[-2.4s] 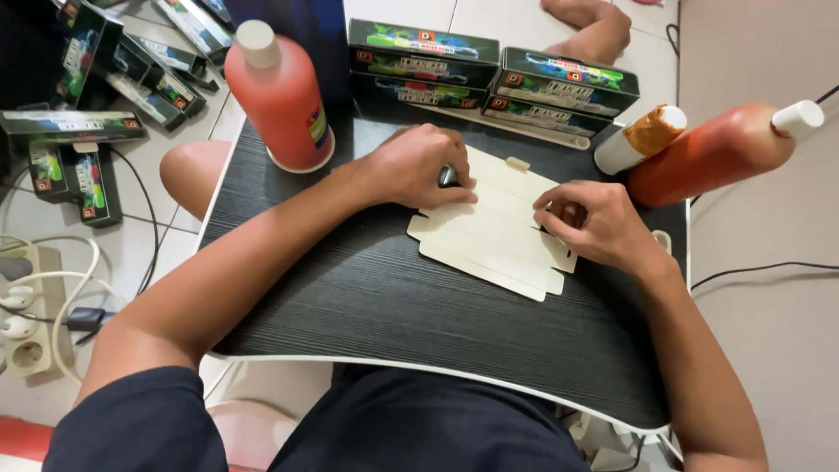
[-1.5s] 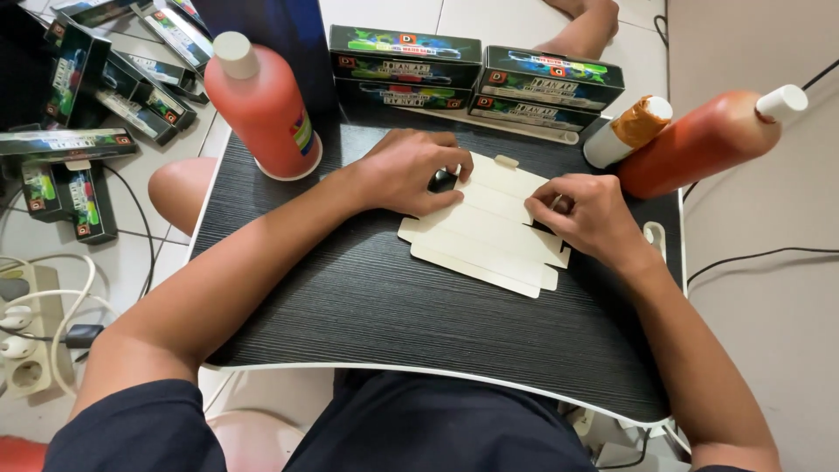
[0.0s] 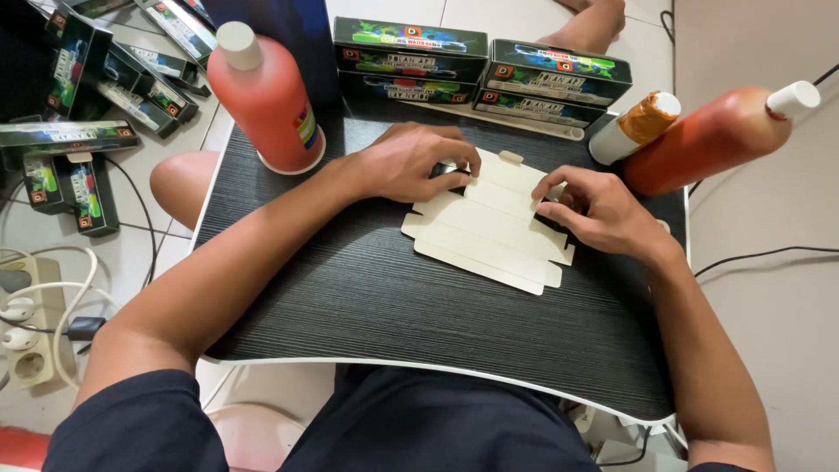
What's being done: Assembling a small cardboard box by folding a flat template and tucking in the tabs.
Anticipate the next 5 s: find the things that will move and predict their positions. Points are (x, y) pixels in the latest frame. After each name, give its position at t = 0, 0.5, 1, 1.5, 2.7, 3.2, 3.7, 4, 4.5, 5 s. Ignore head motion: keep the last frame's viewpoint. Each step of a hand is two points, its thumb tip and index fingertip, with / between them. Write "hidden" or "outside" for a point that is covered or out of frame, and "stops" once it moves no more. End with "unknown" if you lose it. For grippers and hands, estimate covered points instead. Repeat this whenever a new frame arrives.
left hand: (463, 179)/(472, 173) (465, 178)/(473, 166) (463, 181)/(469, 186) (471, 183)/(473, 180) (461, 201)/(474, 180) (459, 185)/(471, 182) (466, 180)/(473, 179) (460, 205)/(473, 181) (449, 183)/(448, 167) (407, 172)/(430, 175)
right hand: (543, 209)/(540, 194) (536, 213)/(541, 205) (537, 208)/(539, 204) (529, 209)/(533, 193) (538, 212)/(535, 198) (540, 204)/(539, 200) (540, 205)/(541, 200) (530, 218)/(533, 200) (551, 223)/(554, 195) (570, 230)/(572, 224)

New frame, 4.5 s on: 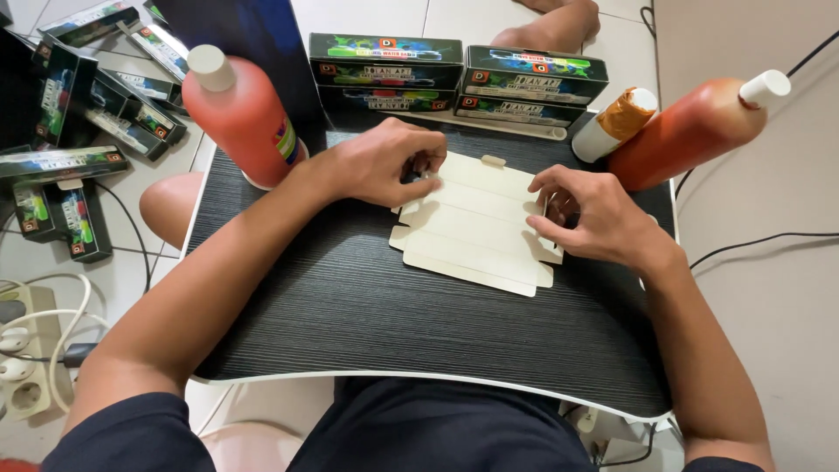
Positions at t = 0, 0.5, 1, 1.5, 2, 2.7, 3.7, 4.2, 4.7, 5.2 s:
left hand: (432, 189)/(431, 173) (391, 181)/(413, 182) (380, 179)/(408, 181) (438, 234)/(456, 223) (447, 266)/(464, 229) (455, 221)/(481, 209) (446, 233)/(441, 234) (429, 228)/(433, 227) (430, 239)/(427, 231) (435, 239)/(439, 214)
right hand: (536, 223)/(538, 195) (555, 229)/(558, 222) (569, 234)/(585, 229) (542, 244)/(535, 232) (506, 309)/(519, 234) (520, 246)/(506, 224) (515, 245)/(525, 256) (542, 255)/(557, 261) (544, 256)/(554, 260) (522, 266)/(533, 245)

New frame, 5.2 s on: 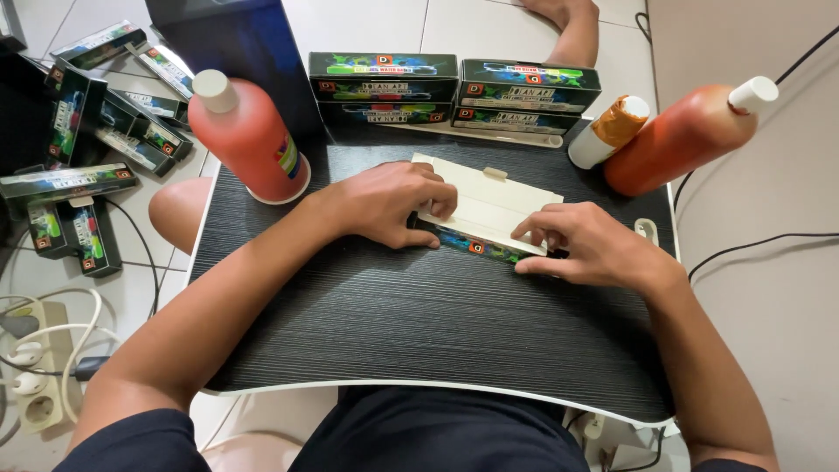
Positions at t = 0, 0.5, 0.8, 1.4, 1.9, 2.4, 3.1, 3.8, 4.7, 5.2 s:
left hand: (434, 244)/(436, 219) (428, 241)/(445, 213) (439, 209)/(460, 181) (444, 218)/(441, 206) (452, 231)/(442, 224) (453, 229)/(457, 226) (429, 224)/(442, 230) (436, 247)/(442, 224) (428, 224)/(466, 204) (455, 254)/(446, 237)
right hand: (520, 269)/(531, 248) (530, 261)/(542, 248) (545, 237)/(551, 225) (541, 253)/(542, 230) (520, 253)/(537, 246) (508, 252)/(504, 251) (523, 243)/(528, 227) (522, 269)/(536, 246) (556, 252)/(532, 214) (525, 263)/(527, 245)

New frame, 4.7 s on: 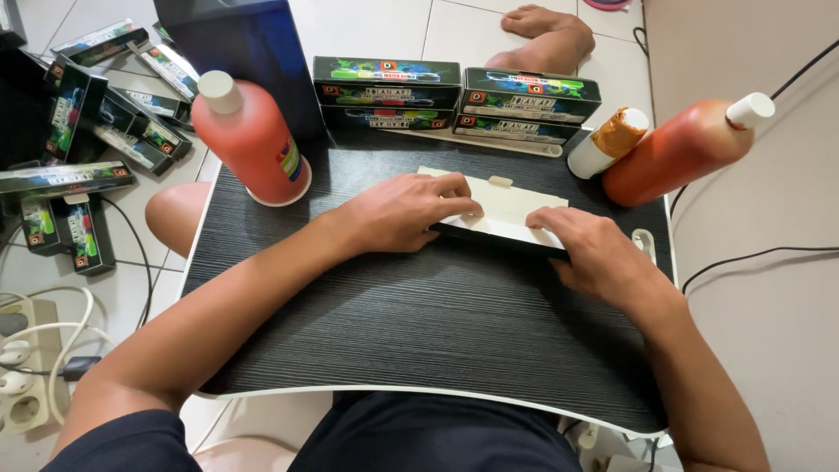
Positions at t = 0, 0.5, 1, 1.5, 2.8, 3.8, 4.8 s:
left hand: (430, 232)/(469, 212) (458, 262)/(448, 244) (463, 240)/(476, 218) (461, 253)/(476, 231) (470, 211)/(472, 206) (463, 210)/(498, 184) (464, 214)/(471, 217)
right hand: (556, 262)/(534, 225) (526, 272)/(528, 255) (523, 255)/(514, 219) (504, 268)/(501, 234) (528, 235)/(520, 211) (534, 216)/(539, 194) (512, 228)/(504, 223)

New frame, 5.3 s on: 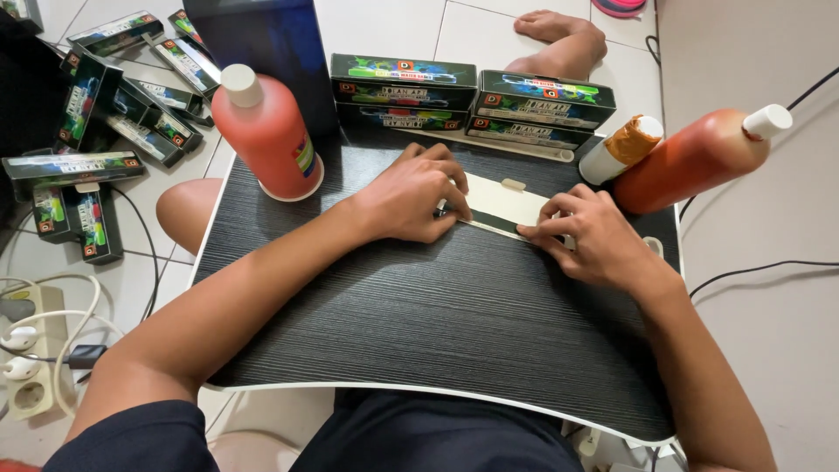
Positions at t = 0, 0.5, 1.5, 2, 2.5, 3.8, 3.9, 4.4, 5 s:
cardboard box template: (501, 207) (503, 208) (505, 210) (505, 211) (504, 211) (506, 211) (505, 211) (501, 224) (497, 241)
left hand: (451, 218)/(461, 219) (441, 216)/(450, 221) (450, 219)/(456, 190) (452, 223)/(455, 196) (452, 224)/(452, 196) (451, 221)/(457, 197) (451, 220)/(455, 199) (456, 266)/(425, 226) (463, 220)/(434, 220)
right hand: (535, 238)/(532, 238) (550, 244)/(542, 246) (545, 253)/(560, 244) (546, 251)/(550, 222) (540, 253)/(550, 230) (538, 252)/(548, 231) (538, 252)/(546, 229) (542, 298)/(541, 246) (543, 242)/(544, 246)

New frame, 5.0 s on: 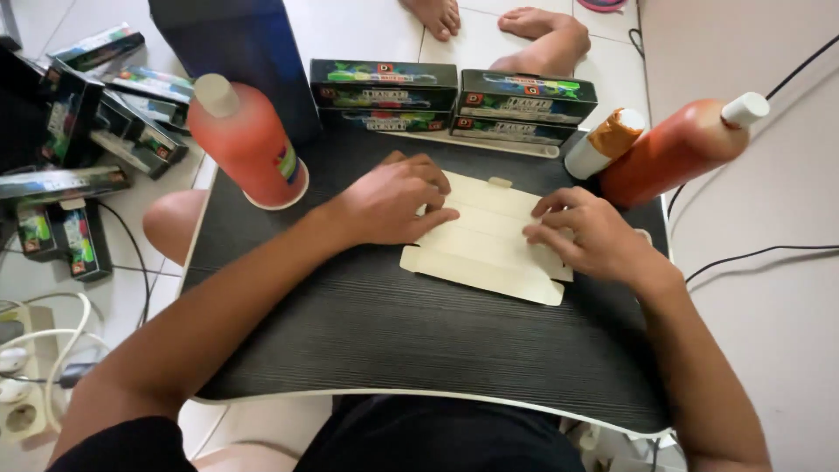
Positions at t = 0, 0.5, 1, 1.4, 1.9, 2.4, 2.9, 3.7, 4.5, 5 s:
left hand: (451, 218)/(424, 219) (446, 219)/(432, 209) (444, 218)/(445, 200) (454, 229)/(465, 200) (454, 229)/(465, 200) (457, 229)/(470, 198) (454, 225)/(470, 191) (450, 225)/(464, 193) (448, 224)/(459, 201) (447, 225)/(453, 203)
right hand: (534, 236)/(535, 240) (528, 241)/(542, 234) (524, 242)/(538, 237) (527, 240)/(537, 228) (529, 241)/(538, 229) (534, 243)/(542, 227) (531, 243)/(539, 229) (524, 249)/(535, 229) (517, 247)/(528, 224) (522, 234)/(529, 225)

